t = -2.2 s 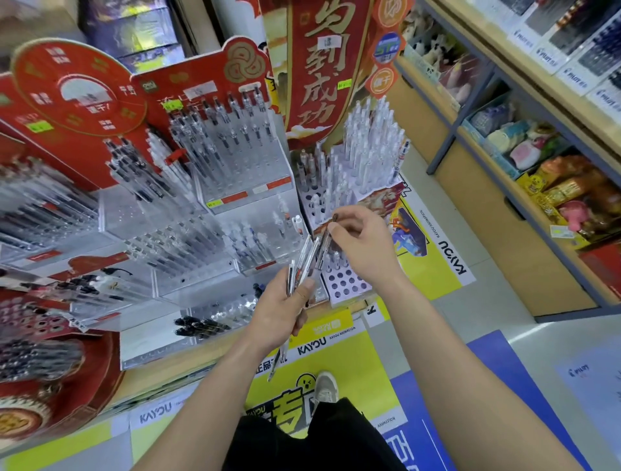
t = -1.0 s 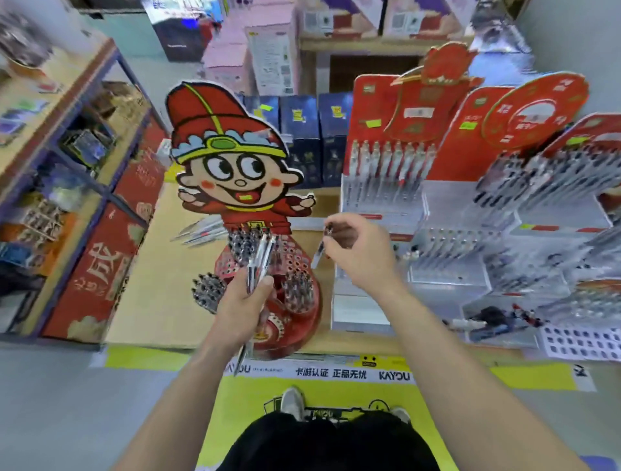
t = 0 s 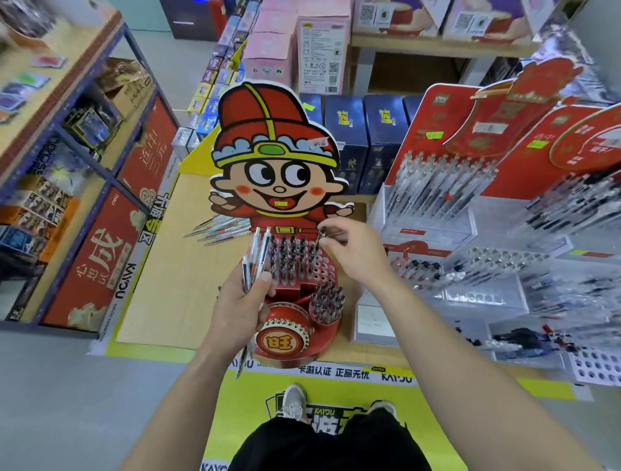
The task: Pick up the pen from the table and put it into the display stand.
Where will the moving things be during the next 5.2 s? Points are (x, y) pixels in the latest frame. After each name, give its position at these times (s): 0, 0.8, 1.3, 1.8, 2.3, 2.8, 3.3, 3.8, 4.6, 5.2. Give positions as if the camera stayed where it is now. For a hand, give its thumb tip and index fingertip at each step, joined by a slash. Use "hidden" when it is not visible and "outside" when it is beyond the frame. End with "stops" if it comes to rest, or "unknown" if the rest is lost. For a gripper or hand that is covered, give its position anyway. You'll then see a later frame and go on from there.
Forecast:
small bunch of pens: (255, 267) (235, 272) (268, 283) (318, 300) (463, 300) outside outside outside outside (609, 346)
white gel pen: hidden hidden (281, 271) (339, 279) (582, 290) outside outside outside hidden hidden
left hand: (265, 270)/(269, 280) (247, 276)/(248, 292) (282, 292)/(281, 303) (335, 308)/(332, 310) (473, 319)/(464, 314) outside outside outside outside outside
right hand: (321, 240)/(316, 227) (320, 234)/(307, 233) (283, 255)/(284, 247) (348, 250)/(354, 240) (601, 266)/(607, 258) outside outside outside outside outside

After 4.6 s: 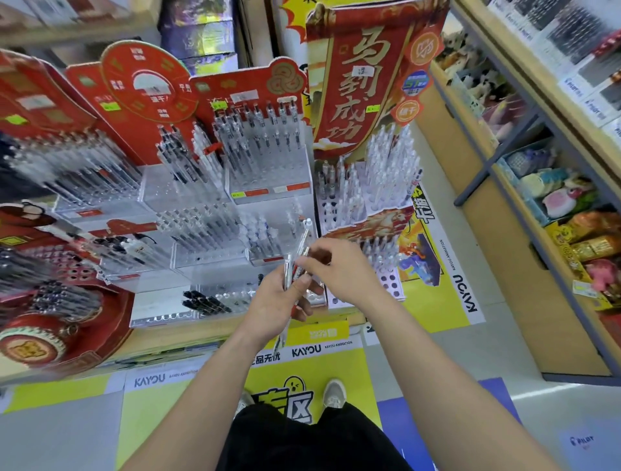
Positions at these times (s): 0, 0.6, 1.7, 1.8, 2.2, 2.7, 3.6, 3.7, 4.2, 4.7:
small bunch of pens: (293, 269) (256, 273) outside outside outside outside (21, 240) (19, 238) stops
clear pen with red accent: (304, 245) (266, 246) (30, 166) (33, 166) (42, 174) (40, 171) hidden hidden hidden hidden
clear pen with red accent: hidden hidden hidden hidden hidden outside (24, 162) (28, 166) (45, 171) (44, 173)
left hand: (308, 275)/(312, 276) (270, 278)/(277, 277) outside outside/(1, 239) outside/(14, 230) outside/(15, 222) (28, 233)/(49, 233) (27, 230)/(46, 233) (28, 230)/(46, 229) (23, 226)/(48, 231)
right hand: (298, 258)/(315, 272) (264, 224)/(266, 224) (28, 145)/(31, 131) (32, 148)/(34, 134) (41, 161)/(41, 146) (37, 166)/(41, 153) (23, 137)/(15, 126) (30, 145)/(19, 135) (45, 153)/(37, 147) (39, 155)/(39, 150)

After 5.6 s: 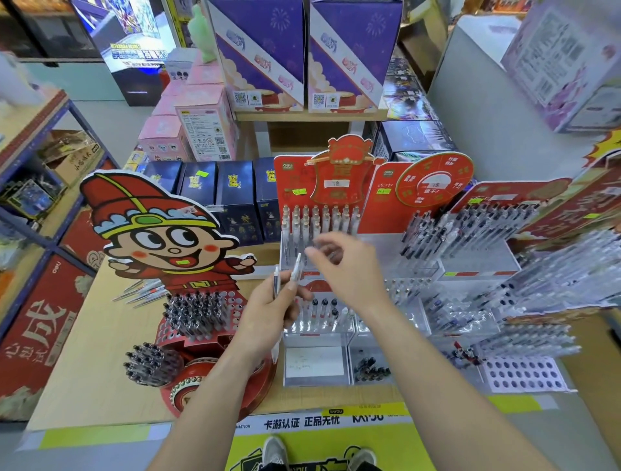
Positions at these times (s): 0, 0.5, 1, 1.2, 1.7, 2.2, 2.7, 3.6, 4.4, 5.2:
clear pen with red accent: (296, 269) (336, 249) (336, 235) (328, 241) (326, 243) hidden hidden hidden hidden hidden
white pen with black band: hidden (282, 285) (277, 286) (280, 286) (291, 278) (318, 274) (312, 283) outside (538, 361) (512, 364)
left hand: (291, 284)/(304, 288) (293, 281)/(306, 280) (279, 284)/(284, 294) (282, 285)/(285, 294) (287, 284)/(292, 278) (314, 287)/(325, 289) (284, 318)/(284, 304) (554, 423)/(526, 383) (504, 425)/(477, 384) (497, 422)/(472, 379)
right hand: (310, 246)/(311, 240) (345, 233)/(346, 223) (337, 221)/(341, 214) (322, 232)/(327, 223) (325, 235)/(333, 238) (319, 269)/(323, 265) (309, 268)/(309, 254) outside (541, 359)/(535, 350) (514, 363)/(509, 352)

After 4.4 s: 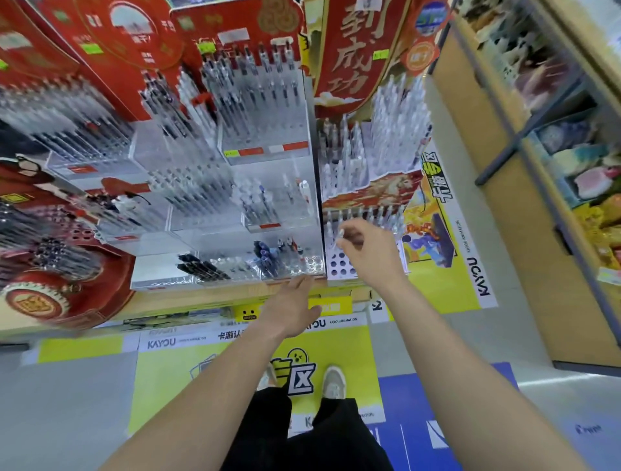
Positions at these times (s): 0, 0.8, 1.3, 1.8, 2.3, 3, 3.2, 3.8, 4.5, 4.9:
large bunch of pens: (7, 212) (7, 212) (7, 212) (7, 212) (7, 212) (7, 212) (7, 212) (7, 212) (8, 193) (4, 192)
left hand: (320, 306)/(311, 274) (315, 304)/(307, 270) (218, 289)/(212, 261) outside outside outside outside (48, 179)/(64, 161) (41, 183)/(59, 167) (19, 190)/(40, 181)
right hand: (342, 238)/(340, 231) (333, 248)/(334, 239) (245, 271)/(253, 234) outside outside outside outside (18, 220)/(49, 216) (13, 215)/(40, 204) (16, 213)/(44, 205)

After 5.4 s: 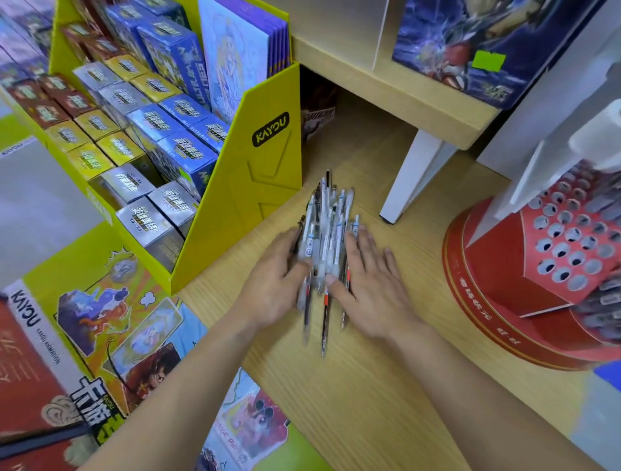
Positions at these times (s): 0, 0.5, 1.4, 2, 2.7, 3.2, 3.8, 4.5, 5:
large bunch of pens: (326, 248) (322, 242) (310, 232) (287, 264) (308, 261) (316, 289) hidden outside outside
white gel pen: hidden hidden hidden (364, 230) (381, 267) (401, 310) outside outside outside
left hand: (309, 257)/(306, 231) (311, 252)/(307, 235) (306, 234)/(299, 217) (290, 278)/(286, 266) (308, 274)/(305, 263) (316, 318)/(313, 306) unknown
right hand: (330, 272)/(351, 228) (328, 272)/(344, 229) (324, 259)/(339, 219) (323, 257)/(326, 239) (324, 246)/(338, 218) (401, 294)/(416, 270) unknown

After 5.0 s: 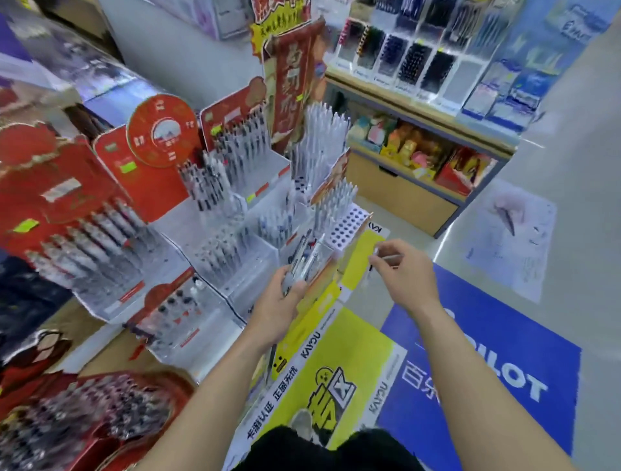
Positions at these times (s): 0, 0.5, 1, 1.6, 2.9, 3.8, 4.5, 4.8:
large bunch of pens: (301, 264) (313, 224) (330, 227) (338, 229) (341, 221) (330, 231) (328, 232) (333, 226)
white gel pen: (372, 263) (356, 217) (349, 214) (337, 223) hidden hidden hidden hidden
white gel pen: hidden hidden (332, 212) (340, 215) (353, 197) (349, 203) (343, 212) hidden
left hand: (302, 278)/(295, 264) (319, 234)/(315, 229) (340, 234)/(334, 229) (347, 235)/(341, 231) (355, 224)/(338, 223) (341, 234)/(325, 234) (340, 239)/(328, 238) (343, 233)/(335, 231)
right hand: (370, 256)/(374, 254) (355, 212)/(355, 207) (354, 209)/(350, 205) (340, 215)/(336, 216) (344, 183)/(345, 174) (352, 200)/(344, 195) (343, 208)/(340, 208) (337, 213)/(329, 208)

